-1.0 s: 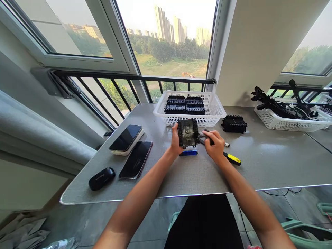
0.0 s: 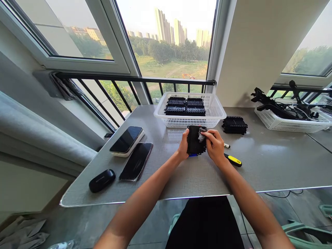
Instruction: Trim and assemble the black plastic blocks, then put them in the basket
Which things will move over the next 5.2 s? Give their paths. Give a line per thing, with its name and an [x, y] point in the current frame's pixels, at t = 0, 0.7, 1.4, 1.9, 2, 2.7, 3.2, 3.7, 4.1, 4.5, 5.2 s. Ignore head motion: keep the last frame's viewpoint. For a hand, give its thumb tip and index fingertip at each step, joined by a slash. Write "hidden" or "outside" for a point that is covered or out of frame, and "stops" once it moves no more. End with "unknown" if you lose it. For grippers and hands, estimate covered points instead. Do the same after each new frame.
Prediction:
black plastic block: [196, 140] [198, 141] [196, 140] [189, 135] [189, 135] [187, 133] [192, 137] [189, 134] [190, 134] [190, 134] [194, 138]
gray sandpaper strip: [201, 134] [208, 136] [203, 135] [198, 147] [201, 145] [197, 138] [200, 133] [200, 141] [199, 147] [199, 142] [199, 133]
left hand: [189, 128]/[200, 126] [192, 130]/[201, 128] [189, 130]/[198, 127] [178, 125]/[189, 122] [179, 125]/[190, 123] [177, 125]/[188, 121] [183, 126]/[193, 123] [181, 126]/[192, 123] [179, 125]/[190, 123] [181, 126]/[192, 123] [186, 128]/[197, 126]
right hand: [209, 138]/[201, 134] [207, 136]/[204, 130] [201, 140]/[199, 133] [197, 146]/[194, 148] [199, 144]/[196, 144] [195, 147]/[193, 140] [202, 137]/[198, 131] [195, 147]/[190, 138] [197, 145]/[192, 147] [195, 146]/[190, 138] [203, 137]/[198, 131]

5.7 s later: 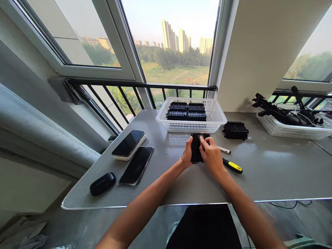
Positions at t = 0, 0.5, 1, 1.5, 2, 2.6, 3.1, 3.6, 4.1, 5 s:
black plastic block: [198, 148] [198, 146] [198, 148] [197, 143] [190, 140] [197, 146] [193, 140] [189, 139] [197, 148] [196, 142]
gray sandpaper strip: [201, 140] [201, 138] [201, 139] [197, 144] [198, 142] [198, 139] [195, 152] [191, 158] hidden hidden
left hand: [191, 136]/[202, 135] [191, 135]/[203, 133] [194, 136]/[204, 134] [190, 134]/[200, 132] [180, 131]/[191, 128] [192, 135]/[201, 133] [184, 131]/[195, 129] [179, 129]/[190, 126] [196, 136]/[203, 132] [191, 133]/[199, 130]
right hand: [201, 145]/[199, 137] [203, 142]/[199, 136] [201, 142]/[199, 134] [196, 146]/[191, 140] [190, 157]/[186, 155] [201, 141]/[197, 135] [192, 150]/[185, 146] [192, 155]/[186, 157] [197, 145]/[192, 135] [195, 149]/[187, 140]

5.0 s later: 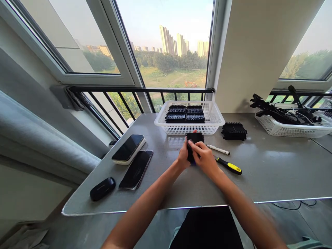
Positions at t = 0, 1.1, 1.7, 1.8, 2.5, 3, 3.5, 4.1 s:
black plastic block: [195, 145] [193, 147] [187, 143] [183, 140] [195, 149] [188, 143] [188, 143] [194, 151]
gray sandpaper strip: hidden [205, 141] [200, 145] [196, 143] [206, 139] [195, 149] [202, 145] [198, 141]
left hand: [189, 136]/[197, 132] [195, 139]/[191, 135] [189, 135]/[185, 132] [185, 133]/[182, 131] [195, 139]/[193, 136] [186, 133]/[185, 133] [185, 133]/[185, 132] [191, 136]/[192, 141]
right hand: [193, 151]/[186, 143] [204, 142]/[201, 135] [199, 147]/[193, 139] [197, 149]/[191, 143] [207, 140]/[203, 132] [196, 152]/[187, 147] [203, 144]/[198, 138] [200, 147]/[192, 141]

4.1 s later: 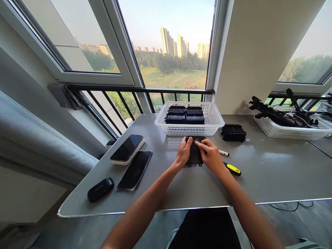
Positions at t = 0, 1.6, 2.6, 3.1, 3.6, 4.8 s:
black plastic block: [195, 151] [187, 143] [196, 150] [186, 141] [193, 134] [196, 140]
gray sandpaper strip: [198, 142] [188, 157] [192, 149] [192, 150] [202, 146] [209, 140]
left hand: [192, 137]/[192, 142] [177, 133]/[182, 135] [183, 136]/[195, 139] [177, 132]/[178, 134] [194, 140]/[189, 132] [200, 142]/[195, 138]
right hand: [200, 148]/[193, 142] [191, 160]/[184, 160] [195, 154]/[187, 152] [196, 154]/[189, 153] [205, 142]/[206, 139] [208, 140]/[209, 133]

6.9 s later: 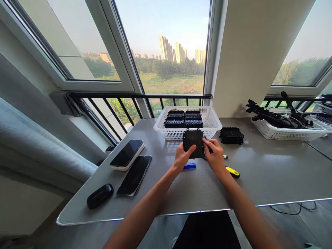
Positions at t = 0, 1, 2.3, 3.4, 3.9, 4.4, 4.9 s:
black plastic block: [193, 143] [190, 151] [193, 140] [199, 143] stops
gray sandpaper strip: [205, 144] [202, 163] stops
white marker pen: [225, 157] [225, 157] [211, 147] [206, 148] [206, 148] [210, 152] [210, 152]
left hand: [196, 145]/[193, 145] [186, 147]/[186, 150] [189, 145]/[187, 139] [195, 149]/[193, 142] stops

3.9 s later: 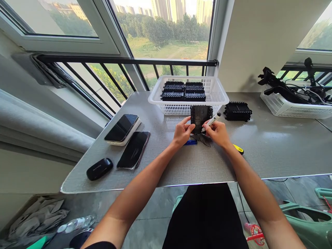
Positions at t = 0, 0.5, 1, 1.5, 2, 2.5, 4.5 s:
black plastic block: [201, 119] [200, 118] [200, 119] [203, 122] [204, 123] [198, 118] [171, 82]
white marker pen: [211, 122] [216, 127] [216, 127] [217, 124] [216, 123] [225, 116] [209, 134]
left hand: [197, 124]/[195, 118] [197, 124]/[194, 118] [197, 124]/[195, 118] [200, 127]/[198, 120] [200, 127]/[199, 120] [194, 123]/[192, 118] [163, 81]/[163, 79]
right hand: [204, 126]/[203, 128] [207, 127]/[205, 126] [206, 127]/[205, 126] [211, 123]/[207, 116] [210, 122]/[206, 115] [213, 122]/[221, 106] [178, 82]/[180, 81]

